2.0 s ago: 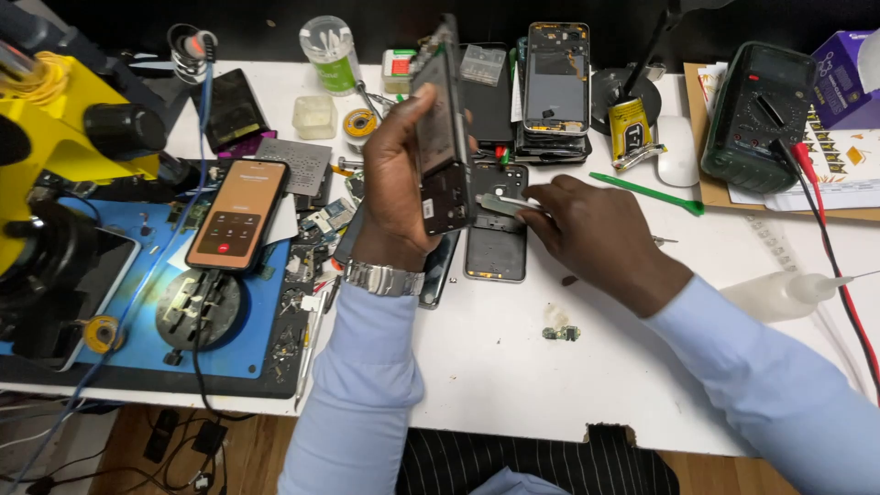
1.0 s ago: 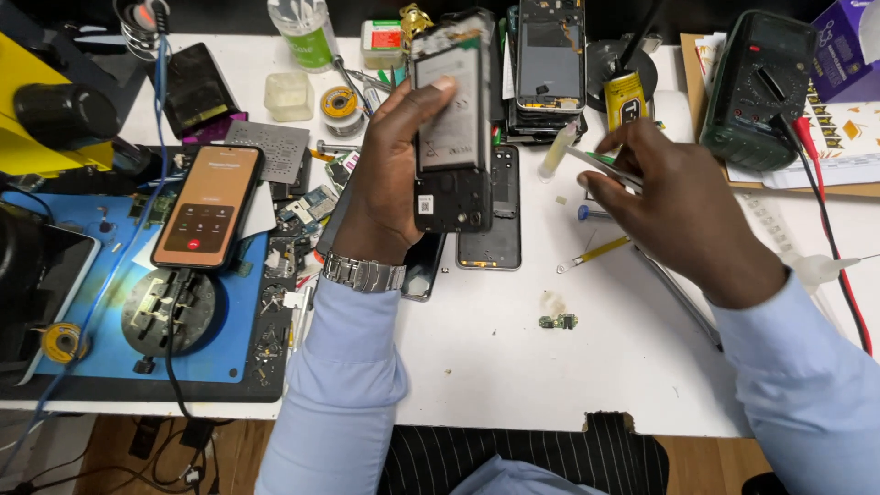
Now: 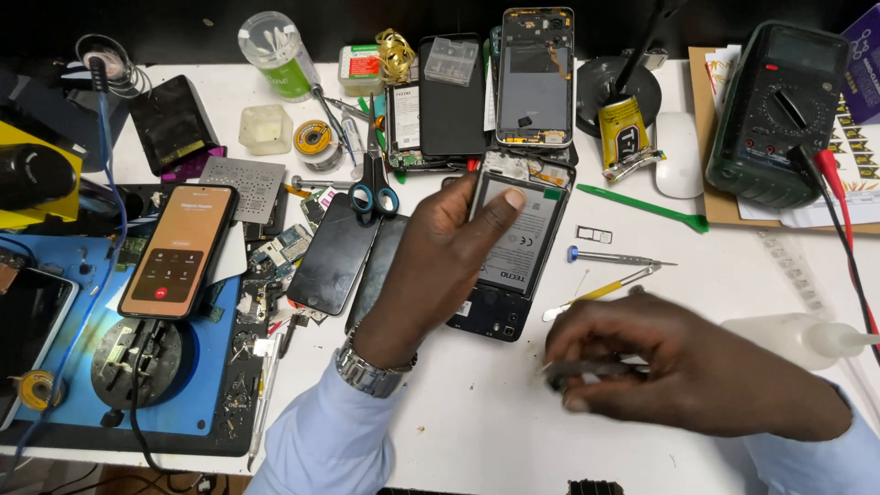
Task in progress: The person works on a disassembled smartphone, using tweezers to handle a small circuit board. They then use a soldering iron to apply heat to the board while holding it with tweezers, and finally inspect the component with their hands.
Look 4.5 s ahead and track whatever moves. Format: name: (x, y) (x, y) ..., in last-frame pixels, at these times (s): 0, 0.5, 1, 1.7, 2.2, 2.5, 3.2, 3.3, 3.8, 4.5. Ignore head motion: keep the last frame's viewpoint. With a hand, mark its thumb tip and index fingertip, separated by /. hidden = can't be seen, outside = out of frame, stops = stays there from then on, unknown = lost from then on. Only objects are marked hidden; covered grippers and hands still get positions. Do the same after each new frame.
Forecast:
opened smartphone with exposed battery: (512, 247) (551, 290) (563, 310) (557, 306) (552, 304) (550, 305) (570, 300) stops
metal tweezers: (598, 368) (698, 210) (663, 226) (713, 223) (754, 220) (742, 229) (697, 245) (671, 240) (666, 243) (734, 240)
small green circuit board: (553, 375) (619, 228) (594, 224) (573, 221) (571, 222) (570, 222) (585, 227) stops
left hand: (517, 195)/(534, 192) (552, 222)/(545, 261) (572, 250)/(551, 277) (548, 227)/(530, 271) (539, 208)/(512, 263) (541, 208)/(506, 260) (566, 229)/(564, 247) (571, 237)/(571, 227) (561, 236)/(575, 223) (559, 237)/(570, 225)
right hand: (569, 402)/(553, 378) (627, 229)/(654, 215) (610, 227)/(623, 216) (703, 204)/(672, 212) (787, 187)/(728, 210) (767, 199)/(725, 218) (663, 229)/(670, 211) (643, 230)/(631, 219) (610, 246)/(635, 229) (692, 237)/(702, 209)

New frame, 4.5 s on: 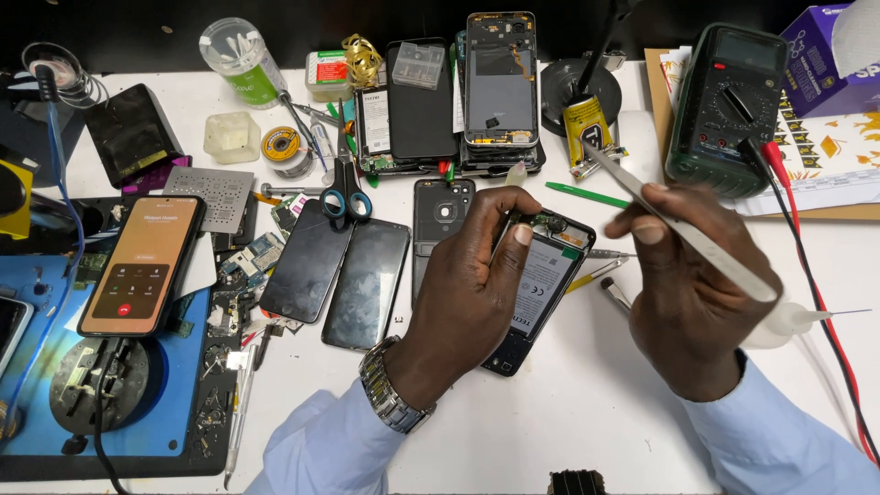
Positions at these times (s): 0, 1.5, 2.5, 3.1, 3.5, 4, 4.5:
opened smartphone with exposed battery: (538, 292) (469, 256) (520, 459) (555, 464) (588, 412) (611, 455) (664, 471)
metal tweezers: (681, 223) (547, 241) hidden (502, 371) stops
small green circuit board: (547, 223) (459, 171) (522, 381) (550, 378) (586, 335) (595, 373) (644, 374)
left hand: (522, 228)/(533, 217) (442, 183)/(444, 166) (509, 397)/(509, 369) (558, 434)/(543, 375) (501, 418)/(514, 379) (553, 453)/(534, 427) (555, 429)/(604, 400)
right hand: (645, 222)/(653, 196) (545, 263)/(553, 246) (532, 401)/(536, 359) (582, 377)/(585, 352) (608, 346)/(605, 322) (615, 378)/(612, 367) (671, 385)/(662, 368)

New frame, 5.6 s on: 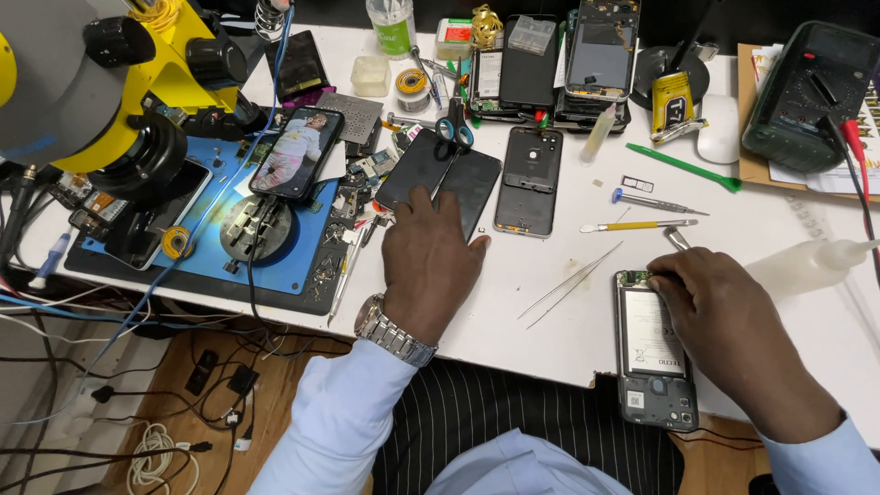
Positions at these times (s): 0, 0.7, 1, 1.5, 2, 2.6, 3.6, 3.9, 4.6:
opened smartphone with exposed battery: (653, 351) (652, 346) (653, 345) (656, 346) (653, 344) (638, 347) (635, 328) stops
small green circuit board: (638, 279) (633, 278) (633, 278) (638, 276) (640, 277) (467, 269) (442, 276) (441, 275) (448, 280)
black smartphone with grey edge: (465, 190) (444, 154) (510, 147) (536, 175) stops
tiny round metal component: hidden (437, 231) (437, 231) (437, 231) (437, 231) (437, 231) hidden hidden (398, 242)
thin black antenna wire: hidden (469, 201) (469, 201) (469, 201) (469, 201) (469, 201) (469, 201) (455, 225) (427, 208)
left hand: (486, 242)/(448, 211) (416, 154)/(437, 162) (489, 178)/(492, 162) (534, 215)/(524, 179) (624, 275)/(621, 266) (448, 270)/(449, 272) (418, 231)/(420, 243) (412, 239)/(405, 240) (386, 245)/(388, 244)
right hand: (657, 284)/(653, 275) (655, 284)/(647, 270) (653, 282)/(647, 268) (661, 274)/(655, 270) (659, 269)/(657, 267) (640, 279)/(644, 272) (463, 291)/(476, 288) (447, 293)/(463, 280) (449, 297)/(463, 271)

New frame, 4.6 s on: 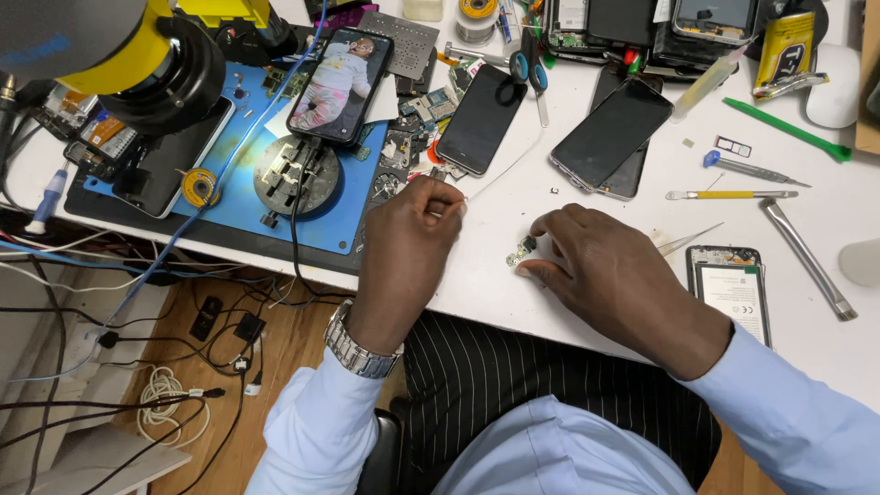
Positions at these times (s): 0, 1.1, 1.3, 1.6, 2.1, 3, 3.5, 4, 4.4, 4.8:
small green circuit board: (523, 249) (518, 243) (517, 242) (518, 238) (631, 184) outside (876, 151) (796, 161) (822, 138) (813, 139)
tiny round metal component: (463, 202) hidden hidden (507, 234) hidden hidden hidden hidden hidden hidden
thin black antenna wire: (509, 165) (528, 162) (528, 162) (528, 162) hidden hidden hidden hidden hidden hidden
left hand: (460, 207)/(461, 205) (482, 214)/(468, 206) (508, 228)/(503, 226) (510, 230)/(511, 226) (623, 159)/(611, 149) (874, 117)/(821, 104) outside/(858, 100) (788, 130)/(801, 104) (802, 130)/(807, 108) (809, 121)/(790, 98)
right hand: (524, 269)/(539, 240) (531, 279)/(536, 255) (516, 272)/(538, 243) (528, 255)/(531, 238) (642, 211)/(645, 188) outside outside (817, 171)/(817, 128) (823, 150)/(870, 103) (823, 148)/(864, 109)

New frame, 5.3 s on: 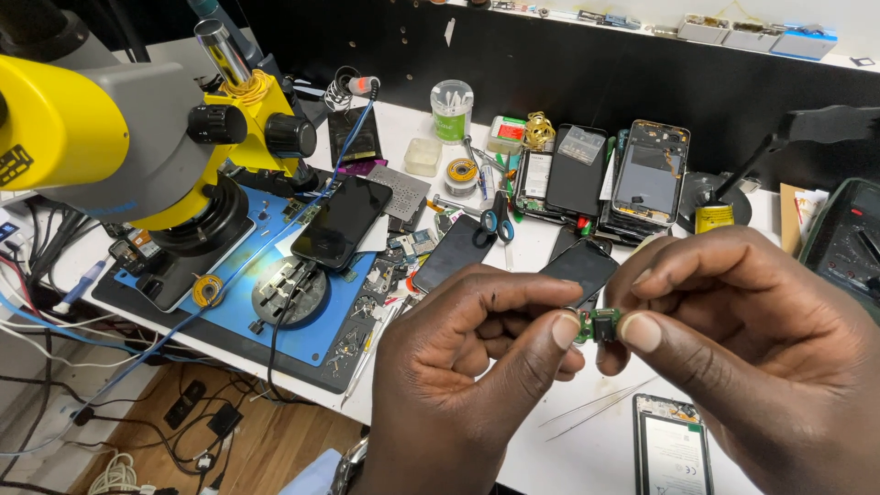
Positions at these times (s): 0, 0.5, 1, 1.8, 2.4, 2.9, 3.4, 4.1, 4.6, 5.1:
small green circuit board: (597, 325) (585, 320) (585, 333) (599, 323) (595, 328) (596, 328) (596, 330) (485, 387) (457, 379) (457, 379)
tiny round metal component: hidden hidden (573, 319) (583, 319) (577, 311) (586, 314) (585, 314) (487, 325) (389, 388) hidden
left hand: (568, 321)/(572, 295) (563, 323)/(559, 304) (567, 328)/(556, 315) (584, 327)/(578, 304) (571, 320)/(562, 294) (582, 335)/(569, 312) (577, 329)/(572, 310) (461, 340)/(473, 317) (372, 404)/(381, 380) (390, 410)/(398, 400)
right hand: (635, 329)/(644, 301) (618, 334)/(611, 302) (629, 318)/(599, 281) (649, 312)/(622, 277) (637, 319)/(615, 285) (639, 315)/(613, 280) (637, 315)/(614, 283) (471, 363)/(481, 369) (400, 153)/(414, 119) (468, 180)/(474, 203)

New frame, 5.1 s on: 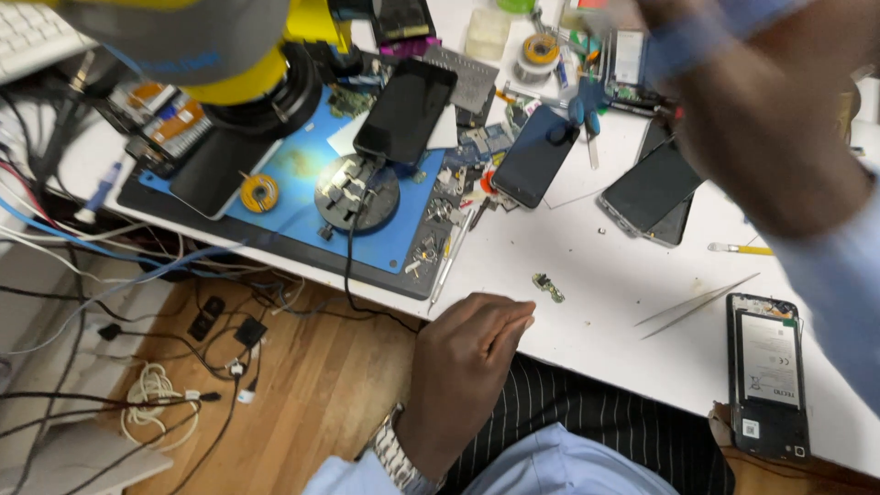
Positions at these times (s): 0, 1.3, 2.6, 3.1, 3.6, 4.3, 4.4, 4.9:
soldering iron with translucent handle and blue cord: hidden (678, 302) (531, 338) (514, 330) (512, 333) (506, 326) stops
flux syringe: (756, 148) (756, 148) (819, 112) (721, 281) (651, 258) (619, 257) stops
left hand: (526, 317)/(533, 307) (558, 303)/(560, 288) (586, 441)/(590, 430) (570, 434)/(564, 421) (553, 439)/(552, 440) (545, 427)/(543, 428) stops
right hand: (681, 29)/(648, 71) (682, 348)/(666, 329) (834, 133)/(828, 97) (694, 291)/(797, 256) (624, 264)/(685, 255) (596, 264)/(646, 256) stops

